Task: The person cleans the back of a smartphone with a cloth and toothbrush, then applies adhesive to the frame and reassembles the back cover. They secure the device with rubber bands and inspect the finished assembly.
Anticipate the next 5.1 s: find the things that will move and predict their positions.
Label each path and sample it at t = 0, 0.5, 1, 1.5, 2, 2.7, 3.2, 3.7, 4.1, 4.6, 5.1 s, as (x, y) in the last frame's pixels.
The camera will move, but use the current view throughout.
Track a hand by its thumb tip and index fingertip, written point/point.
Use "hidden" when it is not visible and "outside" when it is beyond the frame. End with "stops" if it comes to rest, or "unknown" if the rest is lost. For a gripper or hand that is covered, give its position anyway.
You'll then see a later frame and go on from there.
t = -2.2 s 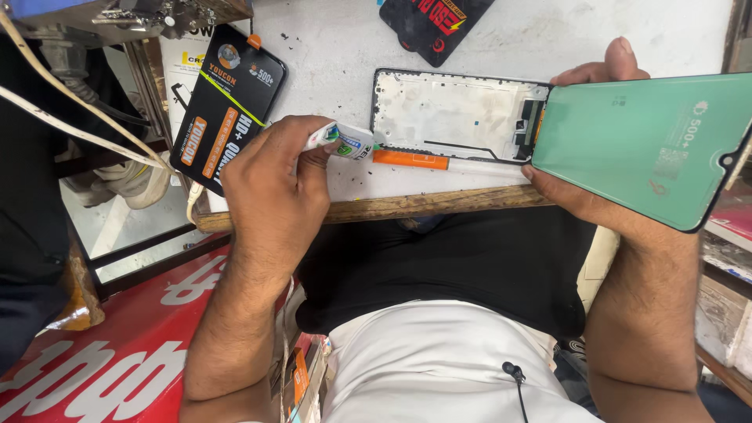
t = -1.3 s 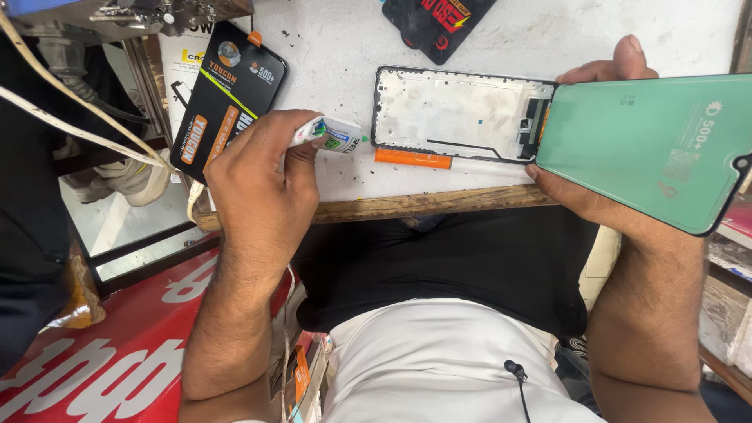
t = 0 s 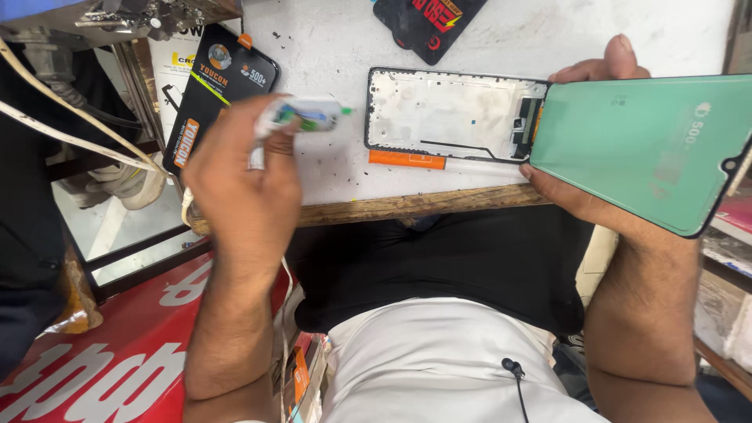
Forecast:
smartphone with CROWN screen: (550, 132) (552, 126) (542, 121) (529, 124) (502, 140) (454, 149) (469, 128) (461, 127) (447, 121) (447, 115) (455, 116)
glue tube with green nozzle: (305, 115) (366, 161) (396, 172) (390, 171) (382, 150) (308, 149) (373, 220) (433, 207) (432, 203) (429, 201) (413, 194)
left hand: (287, 114)/(279, 103) (342, 162)/(357, 155) (377, 173)/(394, 160) (374, 168)/(394, 157) (362, 151)/(383, 140) (298, 153)/(296, 134) (370, 217)/(360, 204) (415, 210)/(419, 194) (411, 206)/(419, 189) (397, 211)/(417, 191) (375, 200)/(403, 182)
right hand: (529, 168)/(615, 55) (541, 180)/(600, 54) (522, 200)/(588, 85) (542, 201)/(576, 89) (554, 176)/(547, 145) (472, 219)/(481, 206) (473, 171)/(476, 150) (455, 174)/(458, 148) (449, 172)/(456, 150) (453, 171)/(460, 144) (453, 167)/(462, 145)

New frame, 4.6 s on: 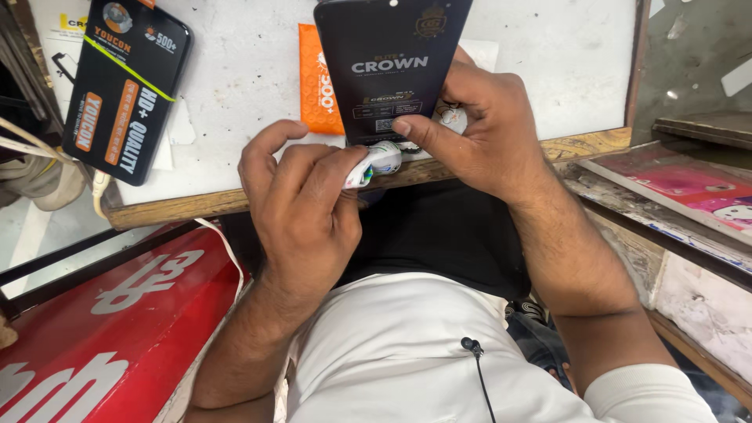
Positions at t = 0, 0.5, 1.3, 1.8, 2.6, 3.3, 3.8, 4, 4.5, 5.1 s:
smartphone with CROWN screen: (385, 68) (395, 69) (408, 67) (417, 57) (416, 59) (414, 60) (419, 50) (415, 45) (401, 37) (387, 21)
glue tube with green nozzle: (374, 165) (357, 157) (326, 153) (324, 153) (330, 148) (328, 151) (262, 104) (229, 86) (200, 82) (200, 82)
left hand: (341, 179)/(360, 152) (316, 169)/(343, 143) (295, 154)/(308, 141) (293, 151)/(303, 138) (294, 148)/(313, 134) (288, 149)/(311, 137) (245, 115)/(234, 82) (225, 83)/(187, 32) outside outside
right hand: (397, 130)/(402, 101) (396, 126)/(405, 102) (404, 121)/(412, 95) (414, 111)/(424, 73) (421, 94)/(440, 50) (423, 91)/(443, 47) (422, 94)/(443, 58) (418, 95)/(436, 60) (416, 91)/(422, 38) (366, 140)/(409, 55)

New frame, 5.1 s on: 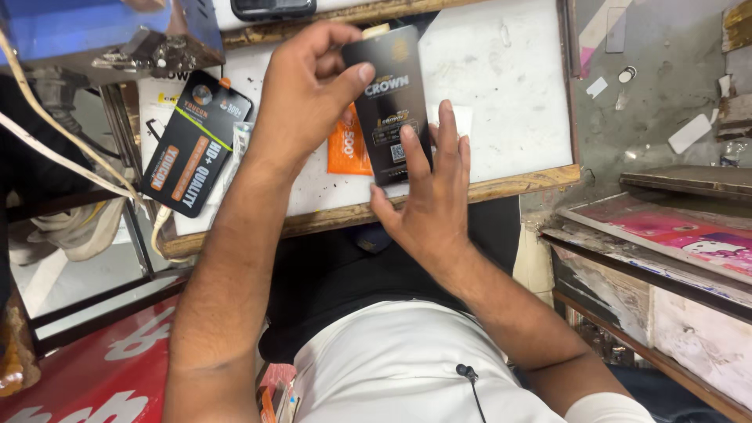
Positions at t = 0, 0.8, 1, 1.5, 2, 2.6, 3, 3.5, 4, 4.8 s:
smartphone with CROWN screen: (390, 106) (391, 145) (389, 147) (392, 149) (393, 149) (402, 169) (423, 180) (411, 207) (439, 224) (429, 256)
left hand: (371, 72)/(366, 44) (352, 133)/(338, 111) (354, 133)/(341, 113) (355, 139)/(336, 120) (358, 140)/(333, 112) (376, 153)/(362, 144) (354, 156)/(336, 138) (375, 208)/(355, 154) (434, 251)/(425, 207) (426, 282)/(418, 244)
right hand: (373, 191)/(408, 130) (449, 232)/(452, 199) (442, 233)/(443, 201) (444, 229)/(443, 202) (446, 225)/(443, 200) (440, 215)/(461, 175) (479, 231)/(477, 196) (475, 255)/(481, 212) (443, 268)/(421, 231) (456, 257)/(451, 224)

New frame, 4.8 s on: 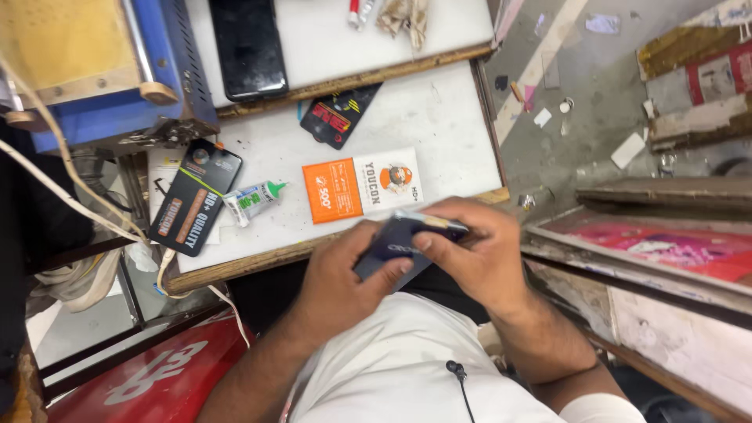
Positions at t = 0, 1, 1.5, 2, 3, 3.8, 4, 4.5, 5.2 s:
smartphone with CROWN screen: (405, 247) (388, 229) (393, 225) (425, 201) (431, 204) (430, 206) (433, 199) (432, 194) (450, 186)
left hand: (405, 268)/(396, 239) (367, 205)/(360, 183) (380, 187)/(379, 174) (403, 250)/(416, 239) (429, 240)/(434, 229) (425, 248)/(412, 206) (426, 256)/(413, 215) (447, 249)/(432, 198) (441, 266)/(429, 217)
right hand: (426, 243)/(420, 219) (401, 254)/(376, 221) (407, 255)/(385, 215) (432, 229)/(410, 191) (496, 208)/(410, 197) (496, 204)/(405, 200) (501, 202)/(404, 196) (496, 202)/(408, 192) (513, 191)/(423, 174)

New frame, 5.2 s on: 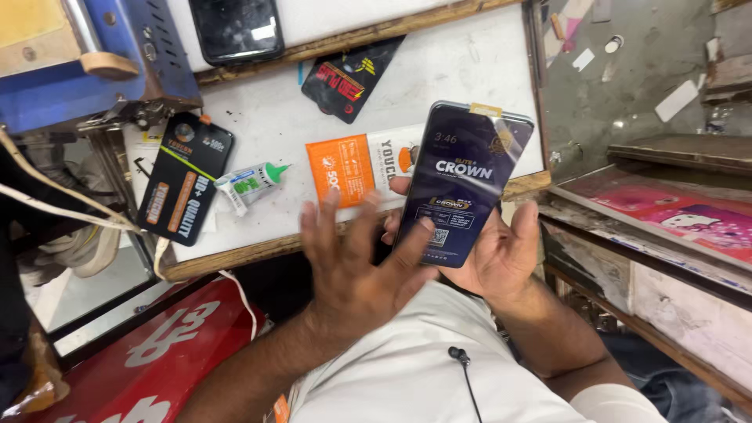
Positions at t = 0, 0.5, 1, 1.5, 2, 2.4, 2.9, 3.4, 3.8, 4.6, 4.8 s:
smartphone with CROWN screen: (461, 183) (453, 189) (446, 193) (423, 219) (424, 214) (452, 194) (464, 183) (461, 190) (441, 217) (396, 229) (400, 239)
left hand: (446, 278)/(433, 226) (441, 284)/(429, 241) (429, 283)/(422, 263) (409, 158)/(398, 143) (419, 180)/(415, 165) (433, 298)/(448, 290) (424, 298)/(422, 298) (410, 239)/(396, 226) (402, 261)/(380, 245) (400, 264)/(383, 240) (402, 265)/(382, 239)
right hand: (538, 197)/(429, 164) (534, 201)/(419, 171) (453, 257)/(413, 183) (428, 268)/(401, 211) (437, 252)/(414, 204) (530, 198)/(412, 190) (543, 193)/(430, 167) (508, 210)/(460, 182) (468, 214)/(475, 159) (420, 248)/(416, 221) (421, 251)/(417, 226)

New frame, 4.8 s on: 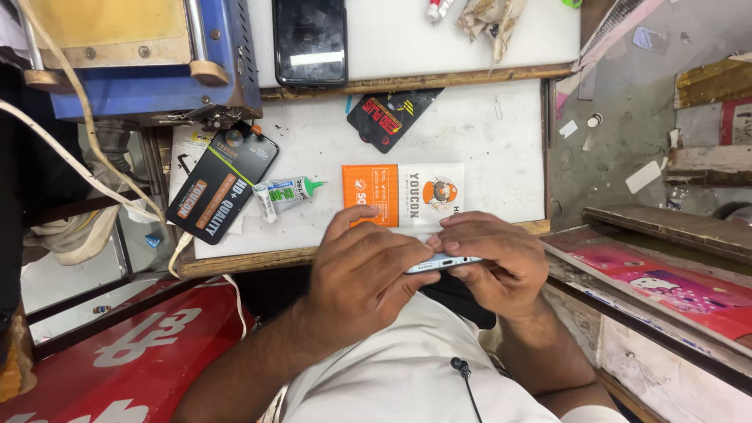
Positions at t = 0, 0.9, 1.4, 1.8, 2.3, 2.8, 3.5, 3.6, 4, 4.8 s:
smartphone with CROWN screen: (437, 255) (360, 247) (348, 241) (346, 239) (335, 248) (342, 250) (341, 246) (343, 250) (339, 253) (346, 251)
left hand: (436, 280)/(426, 251) (351, 226)/(353, 215) (339, 217)/(341, 210) (334, 221)/(335, 207) (325, 227)/(328, 216) (332, 232)/(333, 226) (333, 229)/(329, 224) (336, 236)/(334, 228) (330, 235)/(330, 225) (339, 236)/(338, 232)
right hand: (455, 269)/(451, 246) outside outside outside outside outside outside outside outside outside

